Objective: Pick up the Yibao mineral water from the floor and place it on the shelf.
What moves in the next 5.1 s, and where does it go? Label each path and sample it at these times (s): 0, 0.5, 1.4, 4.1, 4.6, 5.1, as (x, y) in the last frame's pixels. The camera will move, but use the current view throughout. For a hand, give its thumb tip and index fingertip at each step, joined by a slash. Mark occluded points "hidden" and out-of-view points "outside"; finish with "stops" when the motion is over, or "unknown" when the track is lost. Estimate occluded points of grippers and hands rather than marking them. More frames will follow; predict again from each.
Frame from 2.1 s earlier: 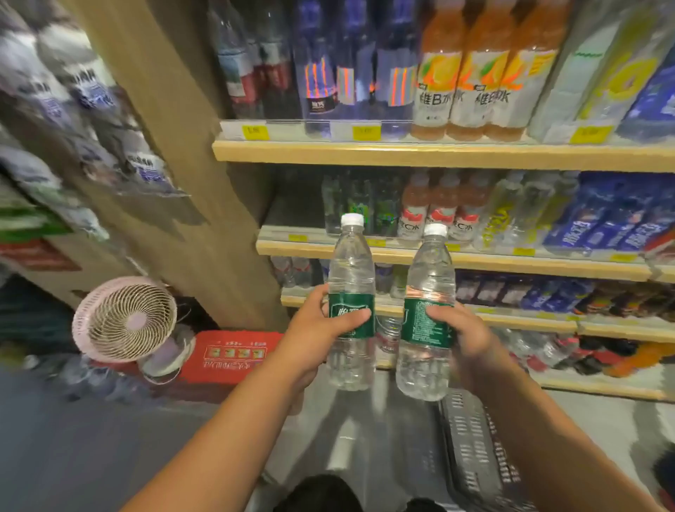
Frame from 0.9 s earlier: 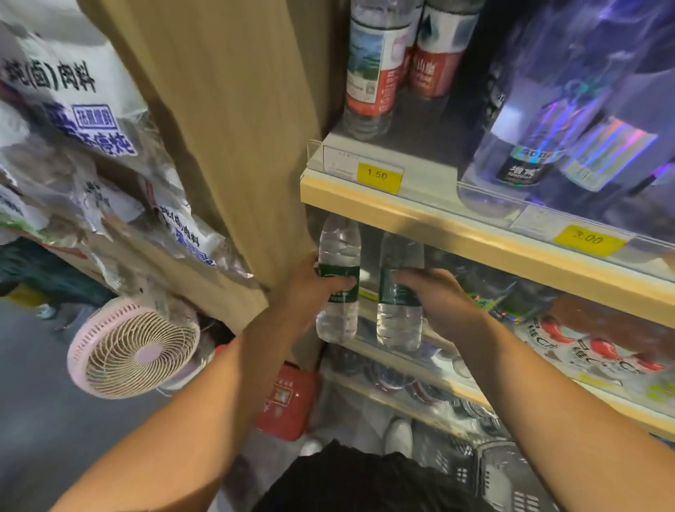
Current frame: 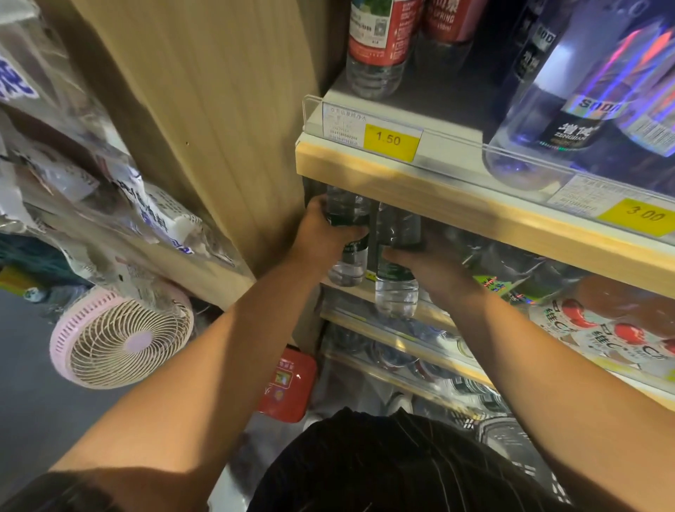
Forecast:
green-label Yibao water bottle: (347, 232) (345, 219) (348, 222) hidden hidden (364, 180)
green-label Yibao water bottle: (398, 261) (402, 266) (402, 276) hidden hidden (395, 188)
right hand: (379, 251)/(389, 224) (387, 259)/(390, 248) (386, 273)/(390, 261) unknown

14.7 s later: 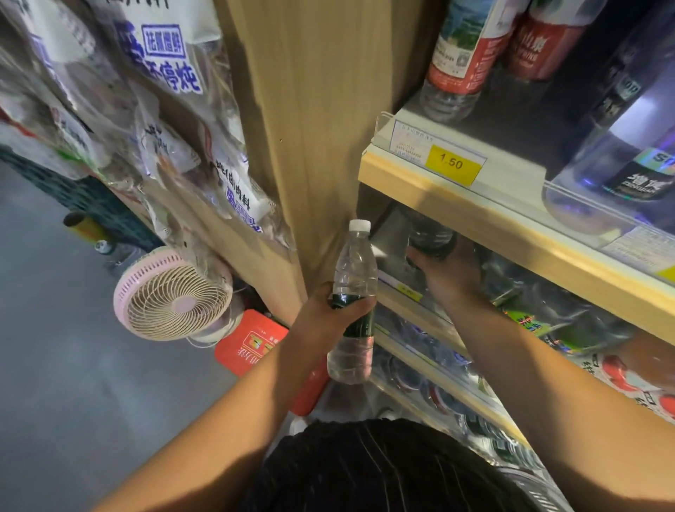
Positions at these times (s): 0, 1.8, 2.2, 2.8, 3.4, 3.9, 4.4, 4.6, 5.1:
green-label Yibao water bottle: (353, 305) (358, 306) (360, 305) (358, 301) (394, 270) (401, 237) (401, 222) (403, 220) (406, 211)
green-label Yibao water bottle: (430, 241) (438, 233) stops
left hand: (370, 297)/(354, 287) (376, 299)/(359, 289) (388, 301)/(373, 293) (384, 300)/(359, 283) (415, 278)/(395, 264) (421, 241)/(392, 229) (423, 234)/(390, 200) (421, 237)/(394, 204) (419, 229)/(397, 195)
right hand: (406, 245)/(436, 226) (432, 254)/(437, 254) unknown

